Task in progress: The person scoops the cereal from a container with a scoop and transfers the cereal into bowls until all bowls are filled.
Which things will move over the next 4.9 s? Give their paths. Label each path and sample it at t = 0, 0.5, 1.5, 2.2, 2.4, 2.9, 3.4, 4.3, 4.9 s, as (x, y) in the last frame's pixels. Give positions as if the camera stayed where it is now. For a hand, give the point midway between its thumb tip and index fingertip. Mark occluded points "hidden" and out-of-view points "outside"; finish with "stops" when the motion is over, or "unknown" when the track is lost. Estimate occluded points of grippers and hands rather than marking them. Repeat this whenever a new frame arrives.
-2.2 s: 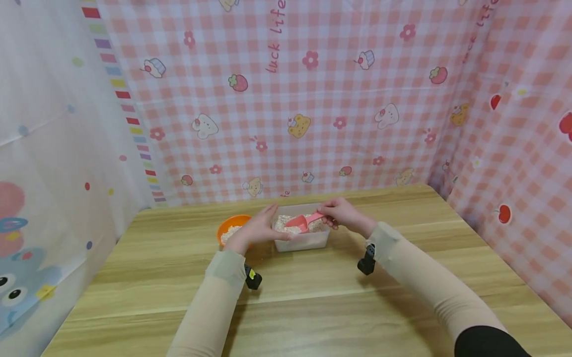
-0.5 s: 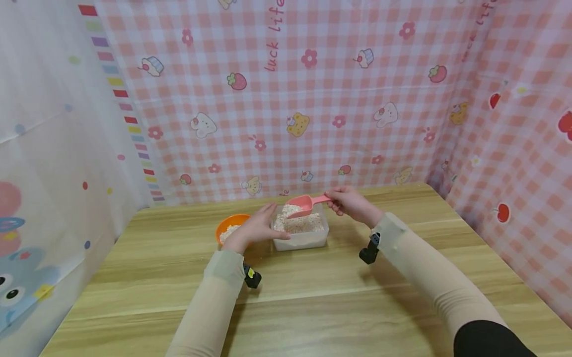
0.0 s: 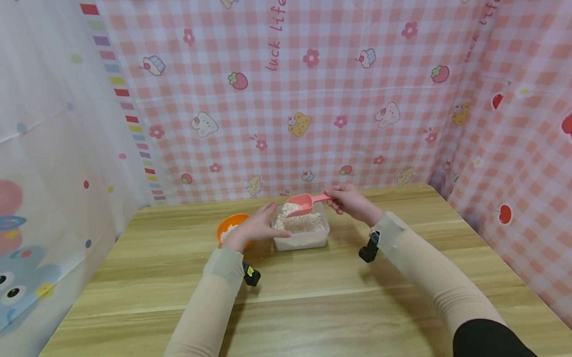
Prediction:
pink plastic scoop: (302, 204) (300, 202) (286, 203) (274, 202) (272, 203) (264, 204) (256, 205) (248, 212) (252, 211)
left hand: (283, 215) (277, 211) (251, 218) (237, 225) stops
right hand: (321, 193) (319, 190) (304, 191) (293, 190) (290, 191) (282, 193) (274, 192) (263, 199) (264, 197)

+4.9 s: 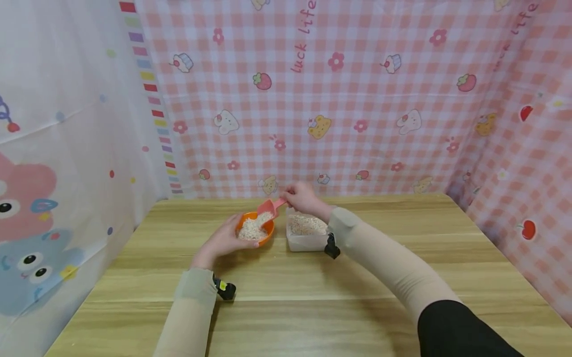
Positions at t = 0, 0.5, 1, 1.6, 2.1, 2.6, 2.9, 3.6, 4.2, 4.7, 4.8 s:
pink plastic scoop: (268, 210) (275, 214) (278, 213) (302, 203) (318, 203) (324, 208) (322, 216) (312, 220) stops
right hand: (281, 197) (286, 199) (293, 199) (320, 191) (335, 190) (339, 194) (336, 200) (324, 207) (318, 209) stops

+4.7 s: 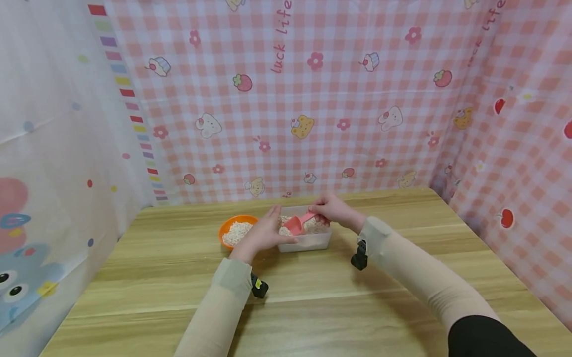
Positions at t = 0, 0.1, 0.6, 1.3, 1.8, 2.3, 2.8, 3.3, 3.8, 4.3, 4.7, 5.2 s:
pink plastic scoop: (296, 223) (296, 223) (297, 223) (302, 210) (305, 205) (306, 204) (301, 203) (292, 202) (283, 202) (274, 205) (269, 209) (264, 215)
right hand: (308, 211) (307, 210) (309, 210) (320, 200) (324, 195) (324, 194) (320, 192) (310, 191) (301, 190) (293, 193) (288, 197) (282, 201)

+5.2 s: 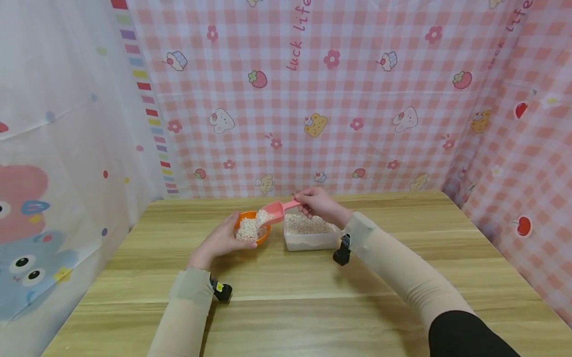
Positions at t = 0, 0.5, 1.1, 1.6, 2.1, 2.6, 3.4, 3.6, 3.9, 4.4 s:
pink plastic scoop: (274, 212) (271, 217) (265, 220) (267, 217) (269, 212) (270, 210) (276, 206) (283, 203) (294, 201) (311, 203)
right hand: (292, 199) (287, 204) (280, 206) (280, 201) (279, 198) (279, 197) (291, 192) (298, 190) (310, 188) (327, 190)

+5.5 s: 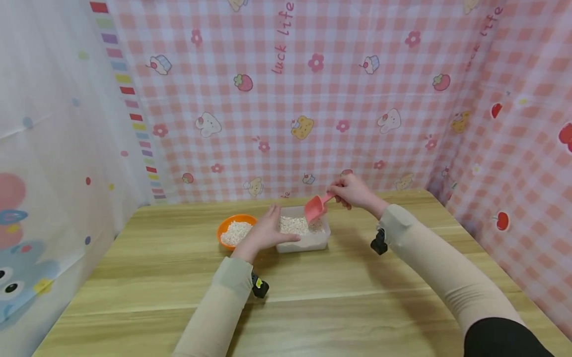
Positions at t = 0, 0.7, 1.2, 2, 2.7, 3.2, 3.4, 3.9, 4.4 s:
pink plastic scoop: (316, 207) (315, 214) (314, 216) (306, 221) (297, 221) (295, 222) (295, 222) (302, 219) (307, 209)
right hand: (325, 191) (321, 198) (325, 203) (321, 208) (307, 209) (306, 212) (307, 212) (314, 205) (321, 196)

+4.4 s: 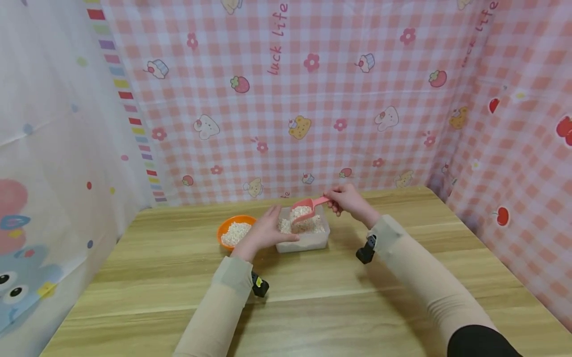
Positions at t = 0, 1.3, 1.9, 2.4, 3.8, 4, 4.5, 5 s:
pink plastic scoop: (306, 208) (299, 202) (292, 200) (281, 203) (245, 210) (241, 213) (235, 222) (234, 221)
left hand: (289, 218) (255, 212) (239, 221) (234, 226) (234, 230) stops
right hand: (320, 195) (315, 189) (308, 187) (296, 190) (261, 196) (257, 197) (248, 207) (246, 204)

